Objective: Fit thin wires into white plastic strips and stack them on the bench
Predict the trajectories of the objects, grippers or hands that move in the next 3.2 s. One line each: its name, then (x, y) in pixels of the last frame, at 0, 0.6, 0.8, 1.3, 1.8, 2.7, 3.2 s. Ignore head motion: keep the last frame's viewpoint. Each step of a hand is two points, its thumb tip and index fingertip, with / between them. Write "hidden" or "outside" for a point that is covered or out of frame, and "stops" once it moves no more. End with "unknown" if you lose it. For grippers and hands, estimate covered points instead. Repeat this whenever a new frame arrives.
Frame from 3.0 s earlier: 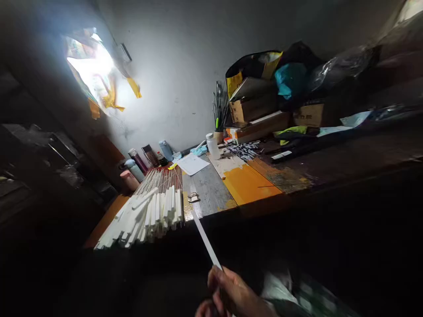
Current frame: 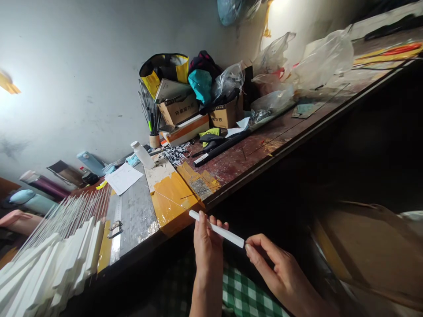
white plastic strip: (217, 229) (217, 229) (217, 229) (213, 228) (210, 230) (215, 234) (220, 240)
left hand: (203, 212)/(206, 215) (202, 214)/(207, 214) (203, 215)/(206, 215) (202, 215)/(205, 216) (200, 218)/(203, 217) (204, 219)/(208, 219) (207, 222)/(213, 223)
right hand: (248, 247)/(248, 255) (248, 249)/(247, 257) (247, 247)/(247, 258) (242, 248)/(242, 257) (238, 248)/(241, 263) (242, 255)/(250, 272) (247, 261)/(262, 287)

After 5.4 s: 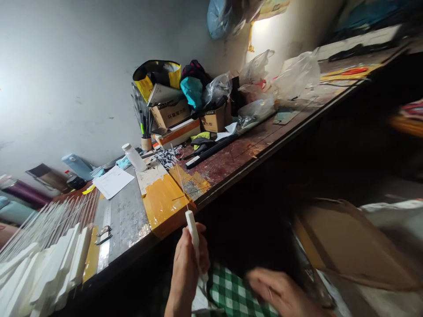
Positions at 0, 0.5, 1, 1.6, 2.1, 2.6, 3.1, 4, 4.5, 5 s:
white plastic strip: (196, 243) (215, 265) (217, 269) (196, 267) (207, 244) (203, 230) (203, 228) (194, 241) (209, 262) (209, 261)
thin wire: (182, 187) (245, 207) (243, 206) (181, 209) (170, 202) (164, 200) (163, 201) (159, 200) (226, 203) (233, 209)
left hand: (189, 227)/(205, 228) (214, 261)/(224, 269) (218, 270)/(224, 273) (191, 247)/(197, 245) (193, 226)/(199, 228) (191, 213)/(196, 216) (190, 213)/(195, 214) (180, 220)/(185, 218) (206, 247)/(221, 251) (212, 261)/(213, 257)
right hand: (248, 269)/(244, 282) (232, 224)/(222, 226) (238, 210)/(228, 207) (201, 206)/(195, 199) (242, 288)/(246, 293) (248, 263)/(248, 281) (247, 253)/(241, 260) unknown

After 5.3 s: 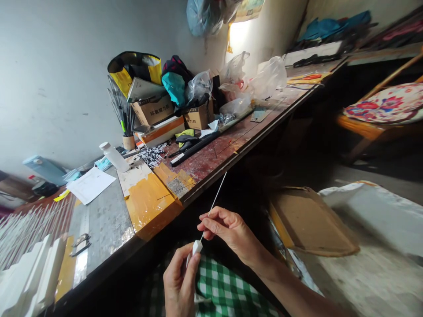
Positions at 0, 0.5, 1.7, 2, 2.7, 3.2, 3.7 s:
white plastic strip: (195, 255) (190, 255) (152, 266) (148, 272) (143, 255) (146, 262) (157, 261)
thin wire: (213, 204) (205, 205) (154, 201) (155, 205) (156, 207) (158, 213) (161, 214)
left hand: (198, 254)/(199, 248) (193, 253)/(194, 248) (149, 243)/(160, 241) (145, 249)/(159, 251) (149, 252)/(145, 252) (148, 263)/(145, 259) (157, 260)/(155, 257)
right hand: (203, 220)/(201, 222) (196, 219)/(195, 223) (178, 186)/(172, 191) (173, 227)/(165, 234) (182, 210)/(178, 215) (180, 195)/(176, 199) (177, 194)/(176, 195)

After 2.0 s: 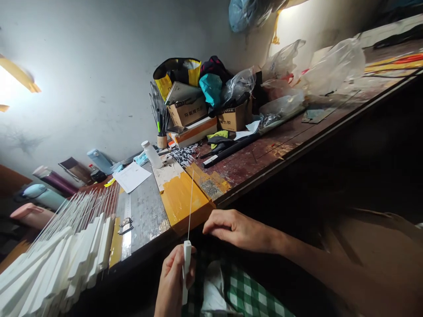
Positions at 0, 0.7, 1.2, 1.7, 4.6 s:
white plastic strip: (186, 269) (180, 251) (182, 258) (192, 260) (195, 302)
thin wire: (191, 204) (191, 206) (194, 212) (196, 214) hidden
left hand: (183, 245)/(195, 251) (185, 249)/(180, 248) (185, 259)/(181, 255) (194, 259)/(189, 255) (214, 309)/outside
right hand: (212, 230)/(204, 235) (220, 214)/(215, 219) (216, 198)/(210, 201) (211, 197)/(210, 197) outside

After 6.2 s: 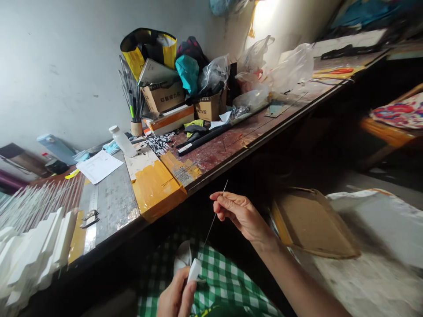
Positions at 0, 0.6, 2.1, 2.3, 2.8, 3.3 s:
white plastic strip: (192, 276) (189, 224) (197, 214) (195, 212) (197, 211) (199, 213)
thin wire: (215, 217) (150, 192) (155, 185) (154, 185) (156, 189) (157, 187)
left hand: (195, 278)/(199, 270) (176, 212)/(178, 209) (185, 200)/(185, 203) (180, 199)/(183, 195) (183, 199)/(186, 196) (184, 200)/(187, 198)
right hand: (218, 196)/(210, 198) (218, 245)/(214, 241) (226, 232)/(224, 236) (223, 225)/(220, 231) (227, 224)/(224, 231) (229, 228)/(228, 241)

